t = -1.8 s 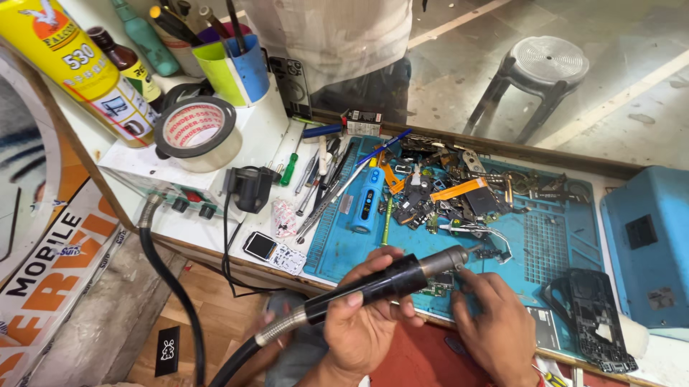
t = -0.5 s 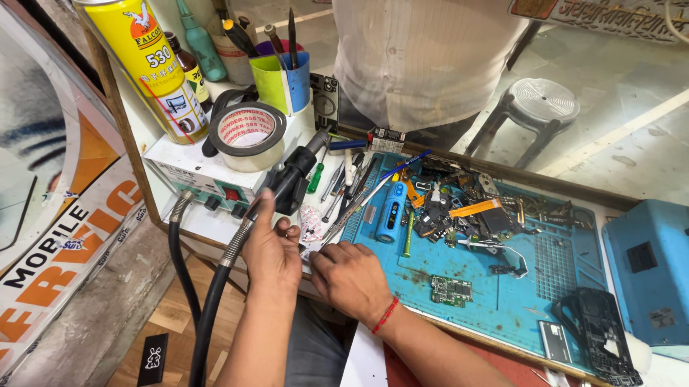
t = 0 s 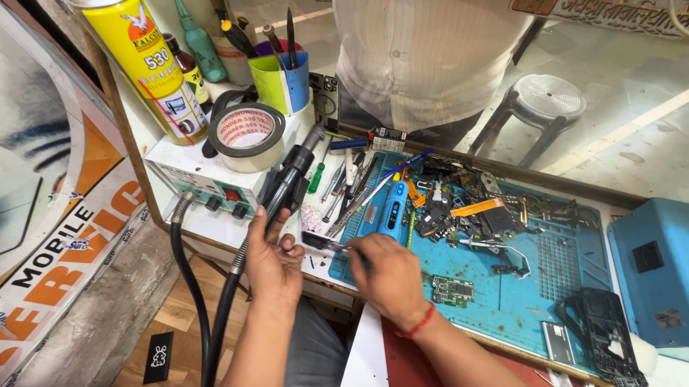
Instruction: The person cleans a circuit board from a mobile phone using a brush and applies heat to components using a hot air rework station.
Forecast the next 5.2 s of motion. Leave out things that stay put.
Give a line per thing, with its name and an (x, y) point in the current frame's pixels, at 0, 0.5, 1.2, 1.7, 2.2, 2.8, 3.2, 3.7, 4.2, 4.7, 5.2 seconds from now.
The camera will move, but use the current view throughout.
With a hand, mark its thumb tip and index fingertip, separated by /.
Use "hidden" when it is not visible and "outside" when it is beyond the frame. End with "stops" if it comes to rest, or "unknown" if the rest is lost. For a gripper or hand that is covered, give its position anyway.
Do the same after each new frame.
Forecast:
black hot air gun with hose: (289, 181) (301, 187) (373, 187) (373, 187) (373, 187) (373, 187) (373, 187) (373, 187) hidden hidden hidden
opened keypad phone with blue circuit board: (328, 245) (419, 272) (427, 327) (403, 338) (551, 386) (456, 325) (478, 324) (546, 333) outside outside outside
left hand: (258, 211)/(268, 208) (264, 225)/(282, 233) (376, 310)/(419, 303) (368, 302)/(406, 307) (469, 348)/(525, 379) (397, 299)/(441, 301) (421, 310)/(456, 305) (477, 351)/(486, 327) (410, 361)/(434, 370) (386, 360)/(409, 373) (379, 354)/(399, 370)
right hand: (351, 254)/(352, 248) (440, 284)/(430, 284) (426, 365)/(419, 348) outside outside outside outside/(478, 365) outside/(546, 385) outside outside outside

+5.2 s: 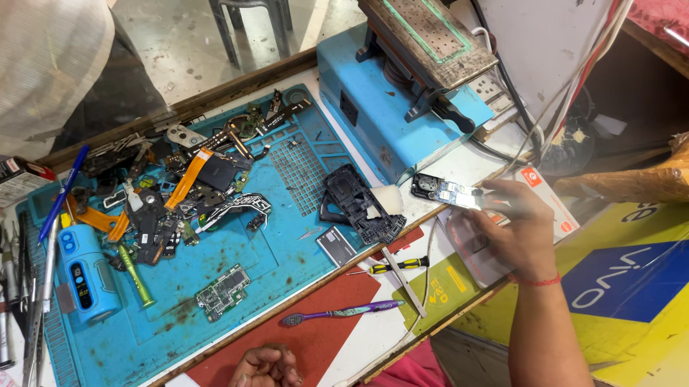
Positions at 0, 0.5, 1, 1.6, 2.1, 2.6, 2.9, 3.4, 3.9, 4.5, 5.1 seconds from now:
opened keypad phone with blue circuit board: (448, 193) (443, 190) (434, 212) stops
left hand: (245, 369)/(274, 355) (244, 371)/(273, 357) outside outside outside outside/(246, 367) (236, 377)/(237, 354) (102, 374)/(116, 344) (120, 355)/(145, 332) (146, 348)/(150, 325) (149, 342)/(156, 323)
right hand: (472, 212)/(482, 193) (468, 212)/(487, 186) (443, 275)/(453, 265) (361, 301)/(367, 283) (314, 379)/(275, 364) outside outside/(236, 383) (251, 288)/(238, 261) (248, 304)/(227, 267) (246, 304)/(227, 266) (253, 294)/(237, 261)

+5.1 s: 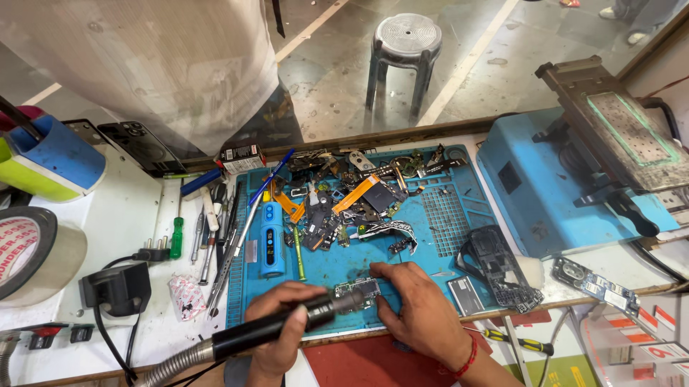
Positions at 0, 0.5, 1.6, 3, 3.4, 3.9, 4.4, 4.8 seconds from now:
black hot air gun with hose: (274, 326) (274, 327) (261, 329) (282, 327) (269, 322) (264, 327) (255, 327) (276, 328)
left hand: (301, 303)/(306, 291) (303, 306)/(305, 288) (289, 312)/(299, 298) (310, 311)/(313, 296) (301, 307)/(307, 295) (295, 306)/(303, 292) (284, 308)/(292, 294) (308, 309)/(310, 292)

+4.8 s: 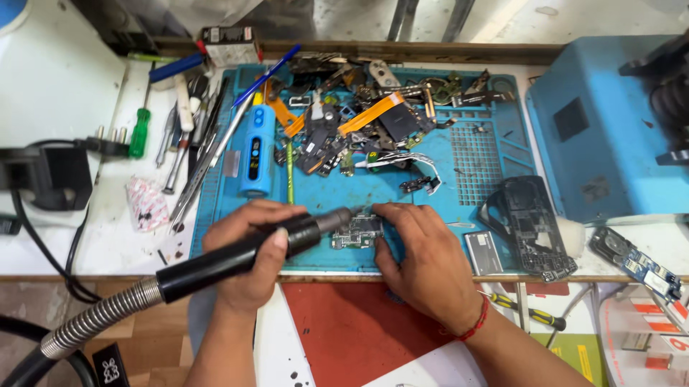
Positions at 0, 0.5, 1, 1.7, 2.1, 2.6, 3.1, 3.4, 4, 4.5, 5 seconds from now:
black hot air gun with hose: (242, 256) (244, 254) (251, 260) (233, 254) (231, 248) (238, 249) (228, 247) (239, 255) (242, 253) (242, 254) (227, 254)
left hand: (287, 240)/(292, 221) (292, 237)/(297, 222) (295, 245)/(300, 230) (282, 237)/(293, 222) (278, 232)/(290, 216) (287, 234)/(296, 218) (274, 237)/(289, 223) (278, 243)/(291, 227) (285, 241)/(295, 226) (284, 239)/(296, 228) (268, 241)/(282, 225)
right hand: (380, 242)/(378, 207) (382, 242)/(377, 207) (383, 241)/(377, 207) (381, 241)/(381, 203) (378, 239)/(379, 199) (376, 238)/(377, 201) (380, 238)/(380, 198) (387, 241)/(388, 199) (387, 247)/(386, 228) (383, 249)/(382, 214) (382, 247)/(381, 215)

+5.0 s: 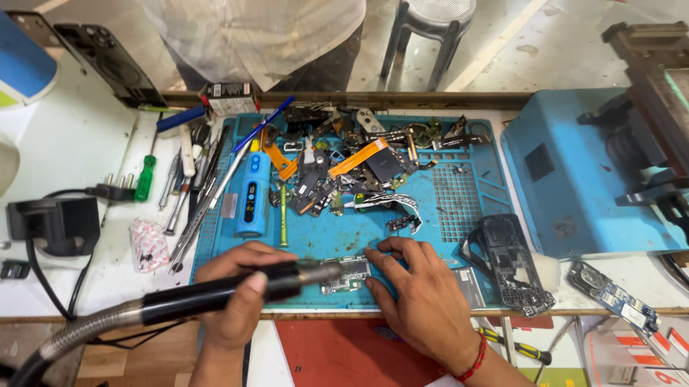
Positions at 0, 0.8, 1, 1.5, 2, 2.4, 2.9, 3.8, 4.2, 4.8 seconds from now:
black hot air gun with hose: (223, 293) (235, 302) (220, 292) (242, 291) (237, 295) (234, 293) (238, 292) (239, 291) (235, 293) (235, 295)
left hand: (261, 280)/(275, 264) (270, 286)/(286, 268) (265, 279)/(280, 263) (283, 278)/(292, 262) (273, 285)/(288, 267) (277, 284)/(289, 266) (279, 281)/(292, 265) (281, 278)/(291, 263) (273, 275)/(285, 262) (280, 281)/(290, 266)

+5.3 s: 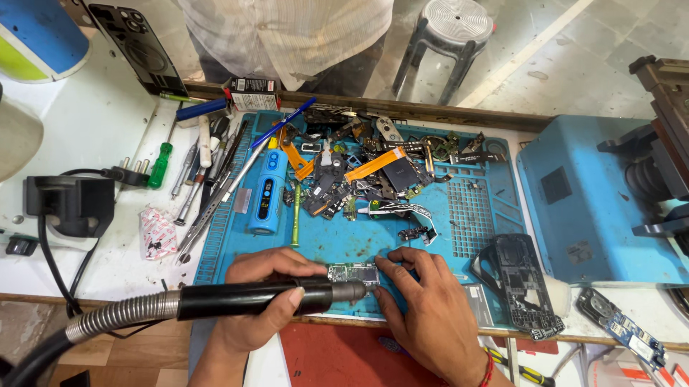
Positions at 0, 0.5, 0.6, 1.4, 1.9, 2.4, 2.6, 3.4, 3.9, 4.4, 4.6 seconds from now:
black hot air gun with hose: (256, 298) (251, 296) (228, 282) (247, 292) (251, 292) (245, 284) (243, 278) (249, 294) (173, 347) (47, 291) (21, 229)
left hand: (297, 287)/(307, 270) (288, 282)/(300, 266) (274, 269)/(289, 258) (293, 282)/(301, 265) (290, 283)/(300, 269) (285, 275)/(298, 264) (291, 271)/(301, 259) (288, 277)/(296, 264) (210, 320)/(171, 310) outside outside

